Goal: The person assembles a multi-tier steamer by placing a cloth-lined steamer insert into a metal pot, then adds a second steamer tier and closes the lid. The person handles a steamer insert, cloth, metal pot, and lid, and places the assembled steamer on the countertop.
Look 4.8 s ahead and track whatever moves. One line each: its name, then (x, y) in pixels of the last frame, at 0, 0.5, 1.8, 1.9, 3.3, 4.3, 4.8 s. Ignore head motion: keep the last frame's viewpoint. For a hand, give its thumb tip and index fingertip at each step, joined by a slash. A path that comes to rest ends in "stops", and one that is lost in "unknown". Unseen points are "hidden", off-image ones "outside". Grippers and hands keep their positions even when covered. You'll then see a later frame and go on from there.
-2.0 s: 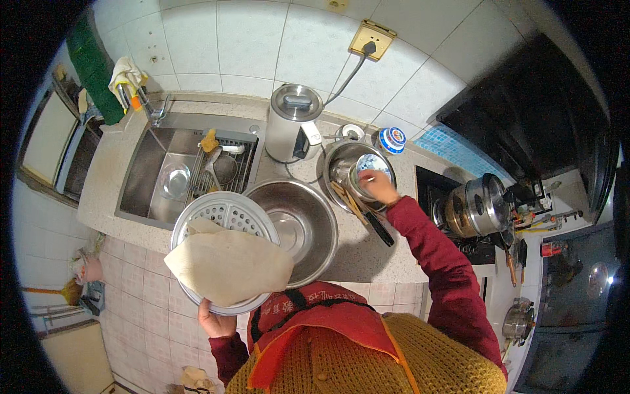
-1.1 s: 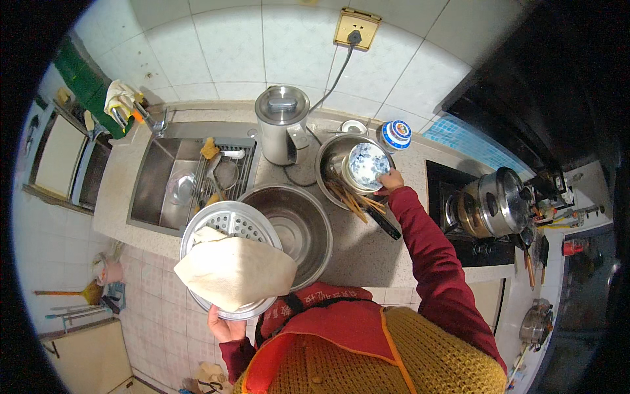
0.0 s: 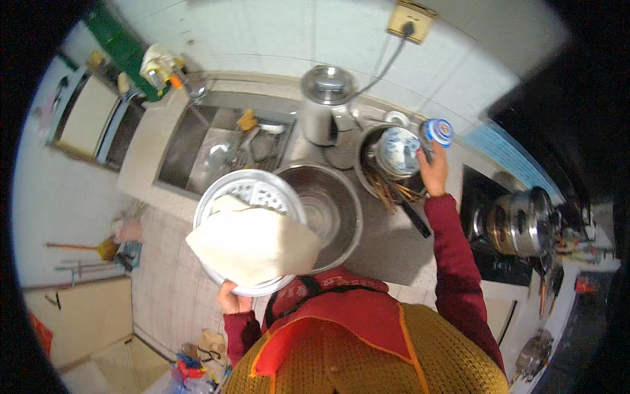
perforated metal steamer plate: (250, 227) (273, 221) (219, 221) (218, 222) (316, 214) (289, 216) (296, 227)
white steamer cloth: (253, 241) (238, 240) (209, 253) (208, 254) (287, 233) (435, 213) (420, 215)
left hand: (234, 284)/(233, 258) (251, 271)/(252, 248) (212, 272)/(210, 257) (211, 274)/(209, 259) (306, 264)/(292, 242) (279, 250)/(270, 236) (287, 247)/(282, 238)
right hand: (417, 153)/(425, 142) (263, 269)/(257, 231) (341, 241)/(340, 240) (337, 241)/(335, 241) (312, 263)/(315, 235) (440, 226)/(430, 219) (428, 233)/(416, 215)

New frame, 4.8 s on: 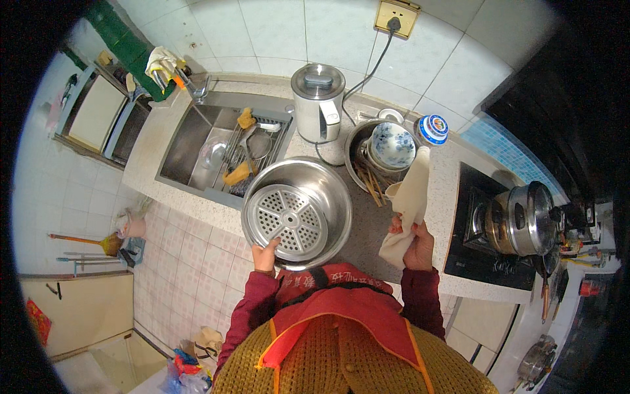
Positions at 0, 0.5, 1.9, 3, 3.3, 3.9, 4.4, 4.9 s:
perforated metal steamer plate: (287, 221) (289, 219) (453, 150) (498, 266) (489, 361) outside outside (540, 377)
white steamer cloth: (408, 207) (421, 206) (450, 193) (471, 327) outside outside outside (533, 383)
glass pot lid with orange knob: hidden hidden hidden (545, 369) (545, 369) (545, 369) (541, 367) (570, 350)
left hand: (278, 240)/(274, 231) (274, 238)/(263, 228) (331, 211)/(329, 191) (399, 244)/(405, 234) (480, 354)/(488, 345) (536, 375)/(541, 371) (543, 372)/(549, 367) (577, 345)/(577, 343)
right hand: (415, 224)/(404, 207) (428, 224)/(415, 205) (470, 175)/(465, 176) (499, 321)/(497, 302) (468, 393)/(472, 382) outside outside (531, 389)/(531, 386)

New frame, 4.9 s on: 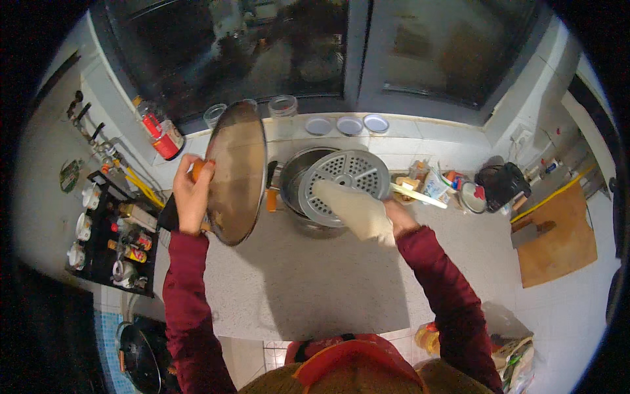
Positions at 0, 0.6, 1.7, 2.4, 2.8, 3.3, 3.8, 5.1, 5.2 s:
perforated metal steamer plate: (344, 184) (322, 181) (323, 178) (326, 179) (326, 179) hidden hidden hidden hidden
white steamer cloth: (358, 211) (351, 214) (356, 225) (375, 264) (363, 258) (387, 310) (386, 313) outside outside
glass pot lid with orange knob: (234, 172) (209, 229) (224, 227) (255, 209) (267, 202) (323, 176) stops
left hand: (210, 163)/(205, 164) (186, 225)/(179, 228) (203, 219)/(196, 220) (236, 197)/(226, 198) (253, 188)/(242, 185) (330, 168)/(322, 155) (332, 166)/(320, 146) outside outside
right hand: (374, 207)/(366, 209) (351, 195)/(345, 183) (359, 210)/(347, 192) (371, 245)/(360, 213) (361, 244)/(349, 213) (398, 295)/(413, 265) (400, 298)/(413, 272) outside outside

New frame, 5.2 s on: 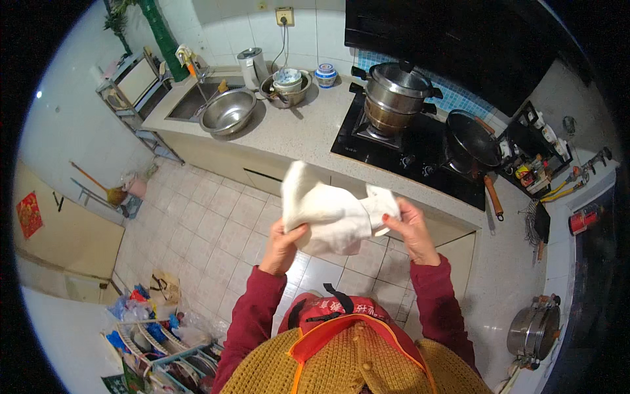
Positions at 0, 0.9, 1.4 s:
white steamer cloth: (331, 213) (492, 280) (524, 321)
left hand: (305, 226)/(303, 207) (451, 259)/(453, 257) (508, 272)/(511, 290)
right hand: (383, 217)/(383, 210) (541, 280)/(531, 279) (534, 348)/(544, 334)

